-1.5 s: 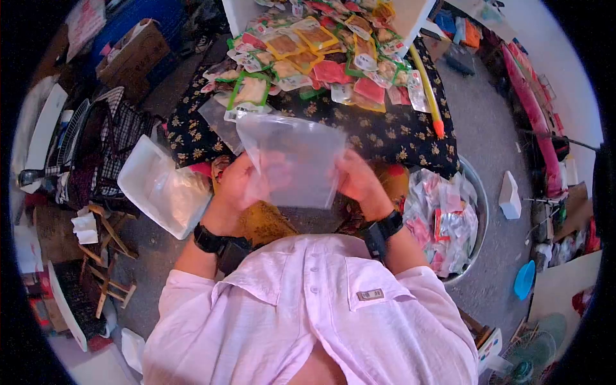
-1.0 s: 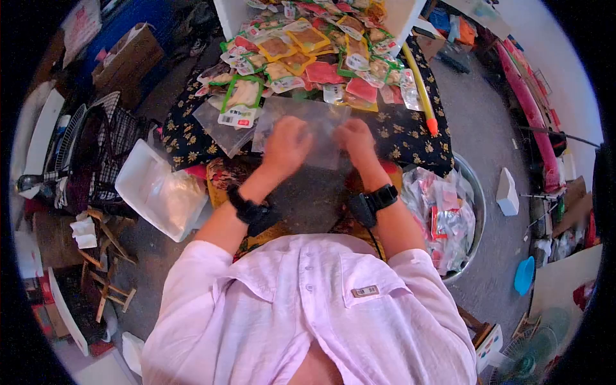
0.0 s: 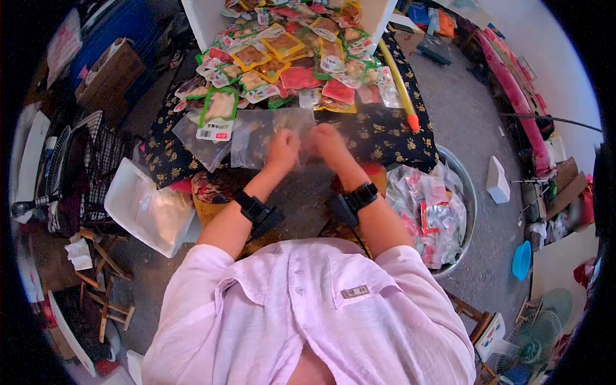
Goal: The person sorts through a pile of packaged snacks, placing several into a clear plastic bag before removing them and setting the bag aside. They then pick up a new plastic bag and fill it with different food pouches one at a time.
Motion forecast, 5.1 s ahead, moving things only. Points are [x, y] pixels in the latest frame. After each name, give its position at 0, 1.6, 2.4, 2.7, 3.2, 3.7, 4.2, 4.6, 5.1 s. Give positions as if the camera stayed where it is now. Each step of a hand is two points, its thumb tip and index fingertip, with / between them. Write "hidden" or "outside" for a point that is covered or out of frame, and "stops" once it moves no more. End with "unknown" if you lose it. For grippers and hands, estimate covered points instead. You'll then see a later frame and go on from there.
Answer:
clear plastic bag: [272, 137] [282, 135] [286, 135] [286, 136] [284, 131] [283, 128] [282, 130] stops
green-edged snack pouch: [356, 72] [351, 145] [312, 135] [308, 135] [297, 123] [296, 122] [296, 122] [301, 125] [301, 125]
green-edged snack pouch: hidden [367, 76] [367, 76] [367, 76] [367, 76] [363, 76] [368, 105] [338, 161] [360, 153]
left hand: [296, 137]/[294, 139] [317, 150]/[312, 143] [321, 150]/[321, 139] [319, 153]/[319, 143] [315, 149]/[316, 142] [316, 149]/[315, 143] [327, 150]/[317, 141] [327, 147]/[337, 144] [339, 163]/[336, 148]
right hand: [308, 134]/[307, 136] [375, 137]/[372, 134] [333, 135]/[332, 136] [333, 142]/[332, 142] [347, 115]/[346, 117] [376, 82]/[380, 81] [387, 117]/[388, 106] [357, 171]/[357, 167] [376, 157]/[371, 149]

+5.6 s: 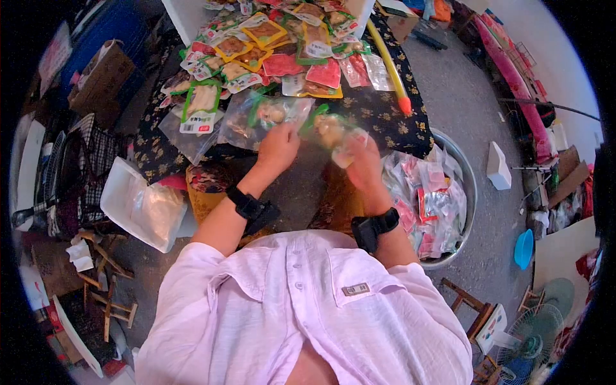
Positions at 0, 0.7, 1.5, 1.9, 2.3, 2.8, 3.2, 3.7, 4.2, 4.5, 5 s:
clear plastic bag: [265, 121] [265, 123] [268, 124] [317, 169] [375, 220] [451, 210] [451, 210] hidden hidden hidden hidden
green-edged snack pouch: [335, 135] [280, 124] [264, 134] hidden hidden hidden hidden hidden hidden hidden hidden
left hand: [295, 133]/[293, 133] [299, 146]/[295, 145] [283, 157]/[287, 145] [260, 158]/[265, 153] [294, 195]/[304, 188] [263, 185]/[265, 181] [249, 187]/[248, 183] [171, 179]/[169, 176] [174, 222]/[164, 217] [167, 219]/[166, 221] [161, 213]/[166, 214]
right hand: [350, 138]/[348, 131] [309, 133]/[306, 136] [309, 136]/[306, 125] [318, 155]/[318, 151] [353, 204]/[359, 201] [472, 218]/[473, 221] [434, 222]/[435, 223] [371, 163]/[371, 157] [346, 161]/[344, 155] [345, 162]/[344, 156] [336, 160]/[336, 154]

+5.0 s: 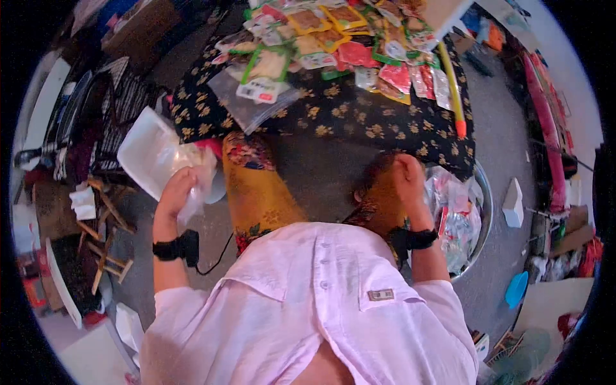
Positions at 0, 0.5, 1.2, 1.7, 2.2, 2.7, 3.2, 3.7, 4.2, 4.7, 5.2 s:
clear plastic bag: [193, 178] [331, 171] [327, 111] stops
left hand: [196, 178]/[201, 180] [314, 150]/[331, 141] [371, 133]/[360, 124] [367, 130]/[357, 125] [359, 117]/[352, 117] [364, 123]/[358, 124] stops
right hand: [396, 165]/[397, 159] [364, 157]/[352, 149] [365, 106]/[370, 102] [372, 115]/[372, 108] [375, 112]/[376, 103] [370, 117]/[368, 111] stops

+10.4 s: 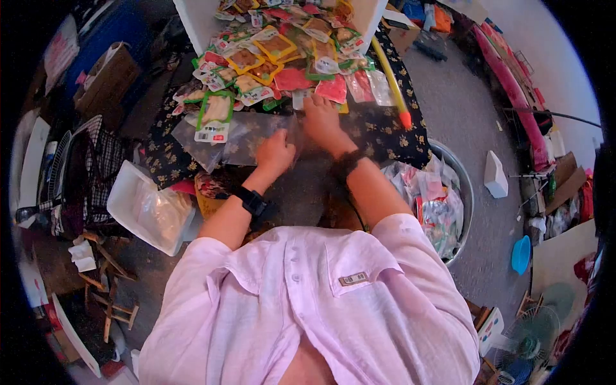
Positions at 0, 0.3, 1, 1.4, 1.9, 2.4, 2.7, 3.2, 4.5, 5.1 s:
clear plastic bag: [258, 138] [263, 137] [279, 137] [276, 140] [274, 136] [276, 134] [272, 136] [272, 135] [272, 144] [274, 135]
yellow-edged snack pouch: [321, 101] [319, 96] [348, 134] [325, 132] [319, 129] [299, 133] [289, 135] [276, 135] [281, 143] [279, 139]
yellow-edged snack pouch: [266, 71] [266, 71] [266, 71] [266, 71] [266, 71] [266, 71] [266, 71] [266, 71] [309, 112] [354, 139]
left hand: [288, 144]/[284, 136] [294, 147]/[288, 143] [314, 144]/[310, 136] [312, 143]/[312, 135] [308, 141]/[308, 133] [307, 143]/[307, 136] [306, 146]/[304, 140] [307, 129]/[303, 119] [281, 95]/[284, 96] [310, 145]/[301, 143]
right hand: [308, 112]/[310, 102] [323, 102]/[324, 98] [357, 136]/[356, 126] [334, 147]/[331, 139] [328, 147]/[325, 139] [313, 150]/[312, 145] [317, 146]/[317, 144] [325, 128]/[324, 123] [336, 123]/[330, 115] [375, 145]/[372, 136]

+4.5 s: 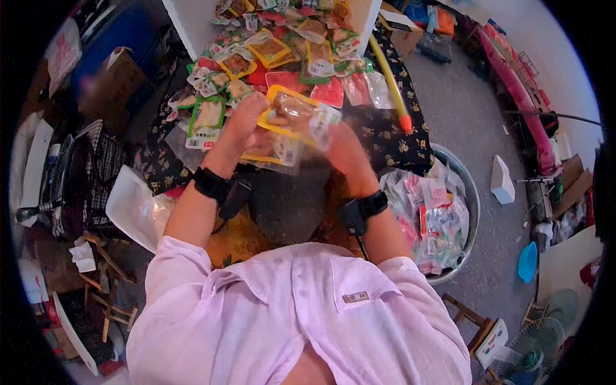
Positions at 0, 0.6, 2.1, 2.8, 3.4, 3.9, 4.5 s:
clear plastic bag: [258, 151] [262, 141] [258, 148] [260, 137] [280, 130] [283, 127] [273, 132]
yellow-edged snack pouch: [268, 150] [267, 145] [262, 142] [265, 132] [283, 123] [286, 122] hidden
yellow-edged snack pouch: [298, 116] [346, 145] [263, 154] [264, 143] [284, 135] [286, 133] [272, 136]
yellow-edged snack pouch: [268, 47] [268, 47] [268, 47] [268, 47] [268, 47] [273, 50] [297, 105]
left hand: [267, 99]/[270, 100] [301, 151]/[292, 150] [294, 168]/[292, 165] [287, 166]/[283, 160] [265, 65]/[262, 61] [258, 63]/[259, 61] [309, 126]/[308, 121]
right hand: [326, 128]/[321, 119] [370, 151]/[367, 141] [293, 161]/[286, 161] [293, 150]/[292, 145] [327, 139]/[328, 135] [327, 140]/[327, 135] [335, 137]/[328, 131]

